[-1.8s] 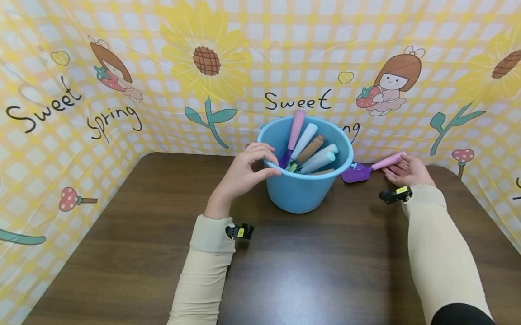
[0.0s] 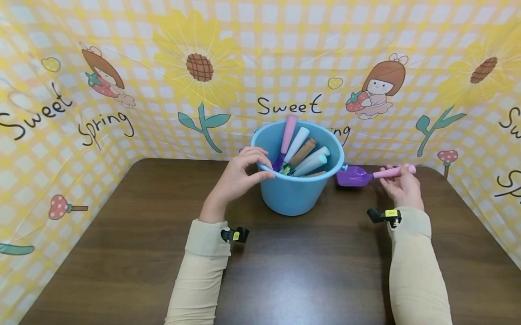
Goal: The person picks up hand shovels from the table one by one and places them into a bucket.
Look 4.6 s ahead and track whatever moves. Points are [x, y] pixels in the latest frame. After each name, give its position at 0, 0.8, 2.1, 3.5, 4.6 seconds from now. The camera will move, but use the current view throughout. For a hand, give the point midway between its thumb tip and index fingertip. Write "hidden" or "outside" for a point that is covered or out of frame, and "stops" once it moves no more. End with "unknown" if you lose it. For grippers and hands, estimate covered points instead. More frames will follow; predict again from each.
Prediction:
purple hand shovel with pink handle: [375, 175] [381, 169] [394, 125] [315, 105] [289, 122]
right hand: [390, 162] [404, 161] [426, 112] [329, 75] [286, 89]

